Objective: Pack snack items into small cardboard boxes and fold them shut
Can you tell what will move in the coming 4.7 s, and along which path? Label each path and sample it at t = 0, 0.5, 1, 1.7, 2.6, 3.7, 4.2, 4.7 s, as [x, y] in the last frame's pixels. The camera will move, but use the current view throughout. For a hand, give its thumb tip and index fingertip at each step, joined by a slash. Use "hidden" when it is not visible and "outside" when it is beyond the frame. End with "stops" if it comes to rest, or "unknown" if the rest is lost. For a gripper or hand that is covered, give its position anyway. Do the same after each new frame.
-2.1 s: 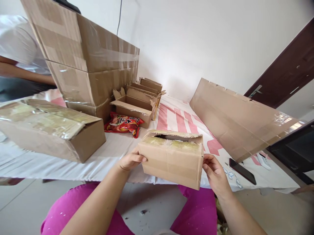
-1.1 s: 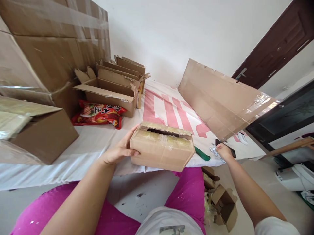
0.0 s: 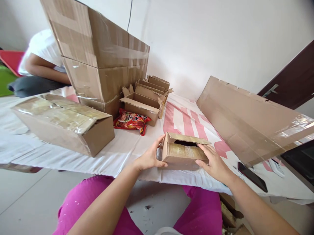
small cardboard box: [185, 152] [186, 154] [187, 155] [188, 155] [192, 159] [190, 166] [175, 149] [174, 154]
purple tissue pack: hidden [183, 152] [183, 152] [183, 152] [182, 163] [183, 160] hidden hidden
left hand: [168, 166]/[165, 134] [167, 161]/[167, 134] [174, 170]/[165, 135] [174, 176]/[168, 134] [172, 185]/[170, 138] [166, 184]/[168, 139] [131, 162]/[145, 125] [134, 162]/[146, 125]
right hand: [196, 160]/[196, 145] [198, 173]/[196, 171] [192, 161]/[188, 159] [197, 156]/[197, 139] [189, 154]/[194, 159] [195, 155]/[201, 139] unknown

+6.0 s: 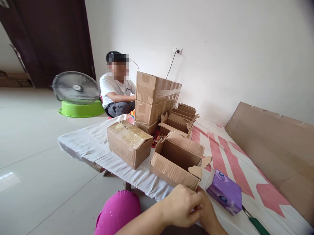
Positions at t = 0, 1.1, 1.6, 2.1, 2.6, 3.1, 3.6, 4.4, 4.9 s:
small cardboard box: [178, 161] [177, 152] [177, 149] [178, 144] [180, 138] [185, 138] [172, 136] [178, 132] [178, 131]
purple tissue pack: [225, 191] [225, 191] [225, 191] [225, 191] [225, 191] [225, 191] [225, 191] [225, 191] [228, 172]
left hand: [199, 213]/[205, 210] [175, 168]/[171, 173] [175, 166]/[168, 162] [177, 157]/[171, 155] [177, 152]/[173, 149] [194, 157]/[196, 155] [178, 147]/[179, 146] [187, 144]/[190, 136] [225, 173]/[222, 165]

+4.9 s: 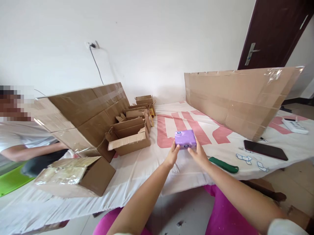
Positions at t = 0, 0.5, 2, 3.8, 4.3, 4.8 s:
small cardboard box with yellowish tape: [76, 177] [76, 177] [76, 177] [190, 164] [176, 169] [178, 167]
purple tissue pack: [185, 139] [155, 153] [129, 148] stops
green utility knife: [223, 165] [223, 165] [223, 165] hidden [178, 156] [186, 156]
left hand: [179, 143]/[179, 138] [156, 157]/[145, 153] [143, 157]/[137, 145] [167, 181]/[157, 166] [167, 179]/[162, 168] [167, 178]/[162, 169]
right hand: [188, 148]/[192, 138] [165, 164]/[165, 151] [163, 169]/[162, 172] [219, 157]/[216, 152] [182, 156]/[172, 152] [195, 152]/[181, 153]

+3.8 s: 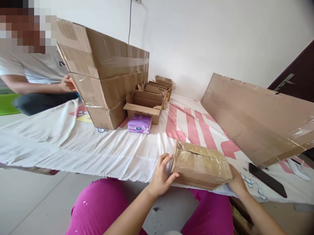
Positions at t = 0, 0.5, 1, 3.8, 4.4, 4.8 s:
green utility knife: hidden [198, 154] [203, 157] hidden [234, 179] [234, 179]
small blue and white sticker: hidden hidden hidden [159, 159] [194, 201] [197, 205]
left hand: [177, 174]/[172, 156] [178, 172]/[179, 160] [178, 171]/[178, 161] [157, 161]/[161, 158] [190, 203]/[194, 206] [195, 205]/[199, 207]
right hand: [225, 170]/[222, 163] [206, 157]/[195, 148] [218, 158]/[201, 153] [224, 176]/[226, 170] [202, 197]/[195, 200] [196, 200]/[196, 199]

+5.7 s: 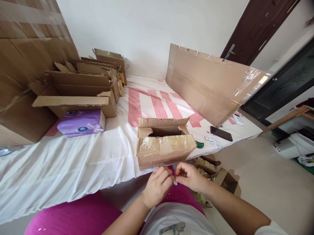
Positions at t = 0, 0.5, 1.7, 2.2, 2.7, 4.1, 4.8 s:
small cardboard box with yellowish tape: [164, 144] [164, 144] [164, 144] [164, 144] [164, 144] [166, 152] [164, 152]
small blue and white sticker: [175, 182] [219, 139] hidden hidden hidden hidden hidden
left hand: [173, 178]/[174, 180] [174, 178]/[177, 180] [176, 176]/[179, 180] [177, 177]/[179, 180] [177, 180]/[180, 180] [135, 163]/[144, 165] [133, 165]/[145, 165]
right hand: [173, 180]/[177, 177] [217, 137]/[219, 138] [212, 144]/[209, 145] [203, 177]/[205, 180] [203, 176]/[204, 178] [187, 144]/[183, 133] [187, 148]/[180, 142]

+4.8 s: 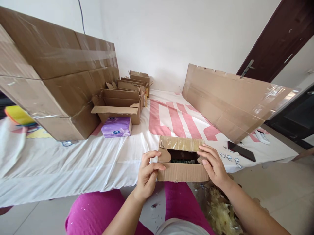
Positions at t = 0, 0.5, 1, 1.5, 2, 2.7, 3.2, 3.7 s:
small cardboard box with yellowish tape: [182, 161] [184, 170] [185, 177] [187, 179] [186, 178] [186, 178] [187, 180] [187, 183]
left hand: [155, 168]/[164, 170] [158, 173]/[165, 168] [162, 178]/[173, 170] [161, 180]/[166, 165] [161, 179]/[167, 165] [161, 179]/[166, 163] [158, 182]/[170, 176] [160, 180]/[156, 153]
right hand: [204, 160]/[197, 153] [208, 172]/[201, 167] [211, 177]/[204, 172] [211, 158]/[206, 154] [192, 149]/[187, 148] [189, 163]/[187, 154] [198, 138]/[197, 139] [195, 146]/[195, 146]

